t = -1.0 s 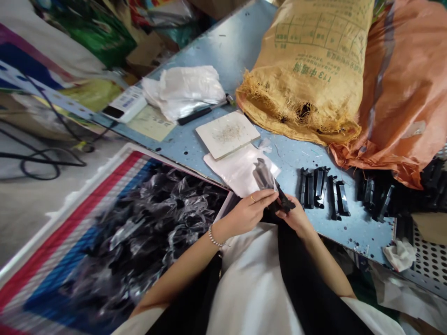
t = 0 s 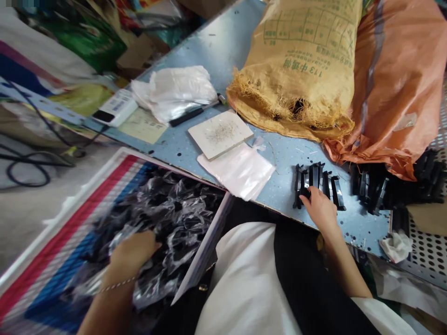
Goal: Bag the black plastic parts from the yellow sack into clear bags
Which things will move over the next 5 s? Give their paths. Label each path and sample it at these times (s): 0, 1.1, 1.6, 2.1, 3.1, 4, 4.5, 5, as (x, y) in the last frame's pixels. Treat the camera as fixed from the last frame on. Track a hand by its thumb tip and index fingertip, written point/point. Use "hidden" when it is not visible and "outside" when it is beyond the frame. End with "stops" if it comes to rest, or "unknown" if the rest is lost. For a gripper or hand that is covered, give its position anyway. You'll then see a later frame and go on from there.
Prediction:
pair of black plastic parts: (302, 185) (264, 185) (265, 178) hidden hidden hidden hidden hidden
clear plastic bag: hidden (249, 182) (266, 175) hidden hidden hidden hidden hidden
pair of black plastic parts: (316, 178) (316, 178) (316, 178) (318, 182) (271, 183) (241, 185) hidden hidden
clear plastic bag: hidden hidden hidden hidden (249, 179) (240, 184) hidden hidden
pair of black plastic parts: (334, 191) (334, 191) (334, 191) (334, 191) (334, 191) (334, 191) (328, 190) (284, 191)
right hand: (303, 196)/(307, 190) (268, 196)/(263, 196) (271, 203)/(268, 197) (325, 179)/(316, 166) (276, 196)/(273, 199) (276, 206)/(271, 198) (328, 202)/(328, 203) (284, 204)/(282, 205)

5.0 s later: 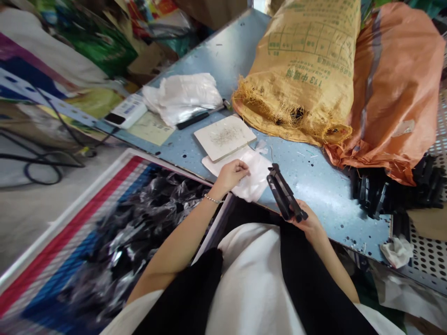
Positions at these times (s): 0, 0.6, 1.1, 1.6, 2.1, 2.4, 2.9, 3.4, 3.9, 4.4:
pair of black plastic parts: (285, 194) (268, 190) (266, 186) (260, 182) hidden hidden hidden hidden hidden hidden
yellow woven sack: (302, 69) (302, 69) (302, 69) (302, 69) (302, 69) (302, 69) (307, 65) (315, 59) (309, 64) (310, 69)
left hand: (248, 172)/(247, 173) (241, 173)/(248, 172) (250, 186)/(263, 177) (261, 222)/(273, 208) (231, 181)/(232, 169) (257, 128)/(258, 127) (261, 79)/(256, 72) (276, 30)/(277, 44) (269, 72)/(267, 74) unknown
right hand: (285, 206)/(283, 207) (274, 199)/(269, 200) (268, 191)/(263, 192) (265, 211)/(262, 204) (284, 193)/(281, 189) (283, 191)/(279, 188) (304, 128)/(301, 118) (361, 87)/(356, 91) (330, 108)/(331, 104) (357, 92)/(350, 97)

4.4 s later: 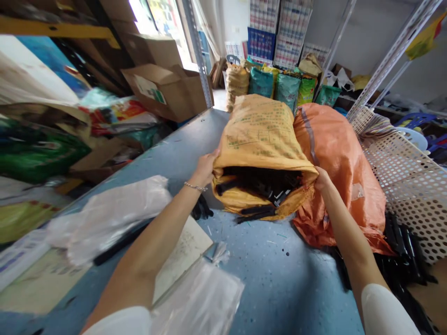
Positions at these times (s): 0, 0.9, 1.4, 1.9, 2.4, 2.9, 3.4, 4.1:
yellow woven sack: (261, 155) (262, 154) (265, 156) (262, 160) (263, 160) (262, 169) stops
bunch of black plastic parts: hidden hidden hidden hidden (292, 189) (279, 299) (266, 330) (254, 312)
right hand: (307, 167)/(303, 170) (305, 178)/(303, 176) (306, 178)/(306, 179) (304, 175)/(302, 176) (291, 191)/(297, 187) unknown

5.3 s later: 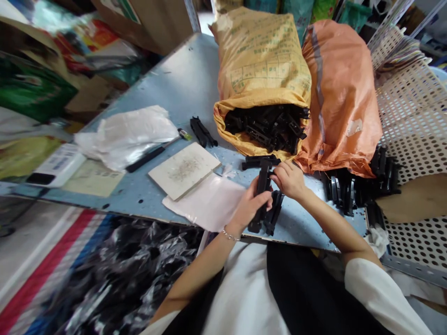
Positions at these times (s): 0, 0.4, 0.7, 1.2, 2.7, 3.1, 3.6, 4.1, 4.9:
bunch of black plastic parts: (261, 194) (259, 196) (266, 199) (268, 206) (270, 208) (267, 207) (263, 205) (264, 203) (259, 201)
left hand: (267, 188)/(267, 175) (270, 196)/(256, 172) (272, 205)/(264, 179) (273, 214)/(270, 186) (275, 216)/(269, 186) (273, 208)/(268, 187) (270, 203)/(265, 187) (271, 206)/(261, 184) (269, 200)/(261, 184)
right hand: (269, 175)/(273, 175) (281, 178)/(276, 189) (278, 179)/(282, 196) (284, 187)/(285, 208) (282, 203)/(286, 198) (278, 200)/(284, 195) (277, 197)/(280, 193) (277, 185)/(276, 200) (270, 187)/(275, 195)

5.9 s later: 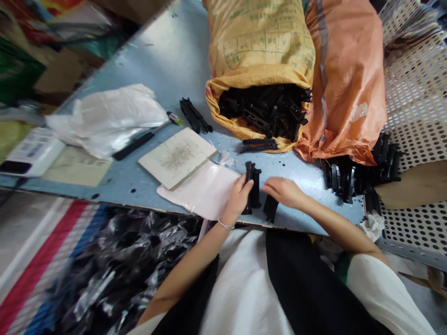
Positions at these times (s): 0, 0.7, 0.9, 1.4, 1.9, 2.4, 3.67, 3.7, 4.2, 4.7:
bunch of black plastic parts: (272, 190) (288, 197) stops
bunch of black plastic parts: hidden (252, 172) (265, 189) (252, 183) (269, 207) stops
bunch of black plastic parts: hidden hidden hidden hidden (300, 123) (268, 170) (260, 186) (257, 186) (256, 185) (259, 193)
right hand: (262, 185)/(265, 189) (262, 177)/(260, 171) (270, 165)/(270, 164) (258, 192)/(262, 200) (299, 133)/(298, 130) (283, 188)/(277, 179) (261, 213)/(267, 212) (262, 208)/(267, 211) (262, 202)/(262, 214) (292, 184)/(295, 185)

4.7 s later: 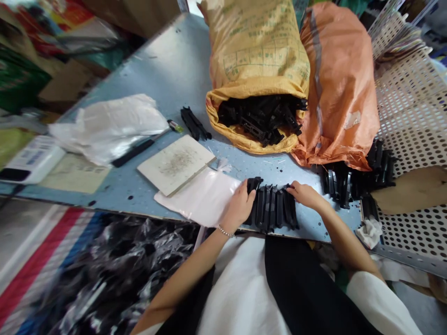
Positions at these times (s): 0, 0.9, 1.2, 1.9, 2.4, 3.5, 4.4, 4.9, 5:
bunch of black plastic parts: (254, 199) (261, 217) (261, 217) (261, 217) (261, 217) hidden hidden hidden hidden
bunch of black plastic parts: hidden (245, 174) (262, 182) (249, 196) (244, 198) (254, 197) (234, 202) (229, 212) (231, 205)
clear plastic bag: hidden hidden hidden hidden hidden (221, 202) (214, 207) stops
right hand: (289, 190)/(292, 191) (262, 176)/(257, 185) (269, 176)/(271, 177) (253, 221)/(261, 216) (290, 203)/(294, 191) (265, 211)/(264, 213) (247, 218)/(249, 216) (239, 217)/(244, 223) (239, 212)/(243, 218)

